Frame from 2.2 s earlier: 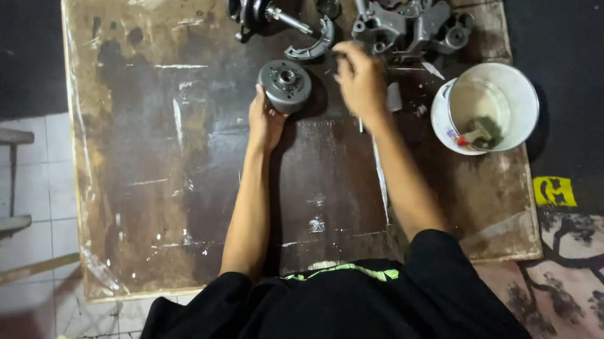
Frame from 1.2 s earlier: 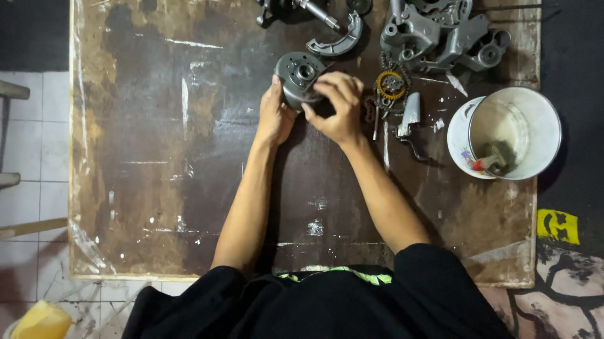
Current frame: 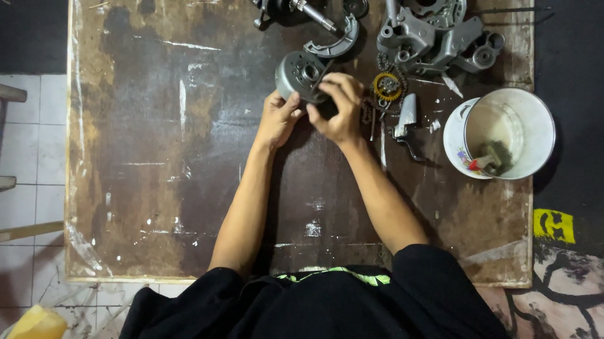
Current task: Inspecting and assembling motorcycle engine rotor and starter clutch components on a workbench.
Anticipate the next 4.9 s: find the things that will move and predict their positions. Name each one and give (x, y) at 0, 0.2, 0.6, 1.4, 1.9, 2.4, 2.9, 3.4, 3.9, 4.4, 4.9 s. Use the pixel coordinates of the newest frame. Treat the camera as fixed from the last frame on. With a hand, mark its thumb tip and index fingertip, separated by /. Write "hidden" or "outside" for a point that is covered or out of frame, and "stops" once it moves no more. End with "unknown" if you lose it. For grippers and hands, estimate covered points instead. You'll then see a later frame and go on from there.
round metal flywheel rotor: (299, 76) (296, 75) (298, 77) (301, 82) (300, 88) (302, 95) (302, 99) (302, 97) (303, 93) (304, 94) (309, 91)
folded dark sandpaper: (322, 77) (319, 75) (320, 76) (316, 81) (317, 82) (314, 87) (314, 88) (315, 84) (316, 81) (318, 79) (318, 73)
left hand: (295, 95)/(300, 88) (300, 96)/(303, 90) (279, 83)/(301, 87) (276, 81)/(301, 79) (268, 79)/(295, 74) (275, 82)/(297, 76) (277, 83)/(299, 82) (274, 80)/(298, 79) (274, 76)/(298, 74) (276, 75)/(301, 73) (281, 69)/(307, 68)
right hand: (307, 107)/(318, 87) (307, 106)/(317, 85) (317, 96)/(320, 80) (317, 96)/(315, 88) (318, 89)/(320, 78) (309, 99)/(322, 57) (308, 97)/(306, 78) (312, 99)/(316, 77) (311, 93)/(310, 80) (313, 92)/(314, 76) (316, 88)/(315, 68)

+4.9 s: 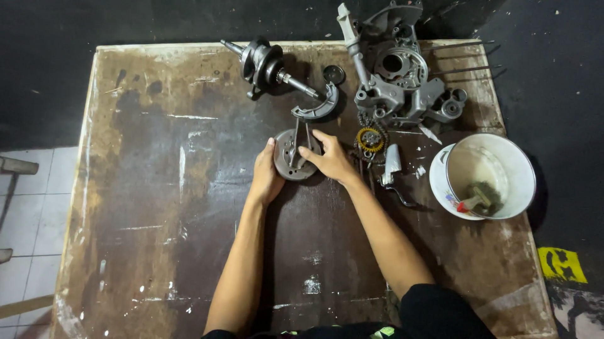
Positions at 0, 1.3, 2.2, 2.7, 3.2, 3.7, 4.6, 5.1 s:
right hand: (301, 152)/(299, 138) (298, 154)/(300, 127) stops

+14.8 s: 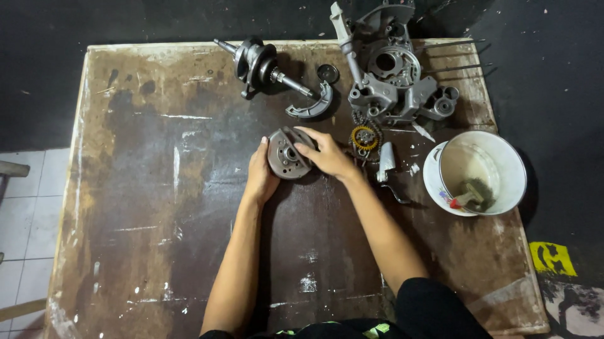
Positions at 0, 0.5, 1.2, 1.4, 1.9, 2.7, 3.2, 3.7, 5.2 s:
right hand: (294, 147)/(293, 127) (291, 153)/(290, 131) (291, 152)/(290, 131) (295, 147)/(294, 128) (289, 149)/(290, 131) (301, 140)/(297, 142) (297, 148)/(297, 130) (292, 153)/(298, 128) (296, 150)/(301, 125)

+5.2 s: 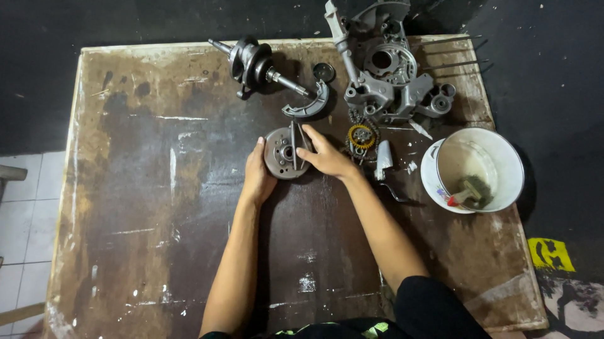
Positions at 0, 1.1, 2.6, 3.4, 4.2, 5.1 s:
right hand: (293, 150)/(299, 124) (287, 156)/(288, 126) (289, 154)/(294, 126) (294, 149)/(297, 125) (302, 164)/(290, 128) (289, 150)/(290, 130)

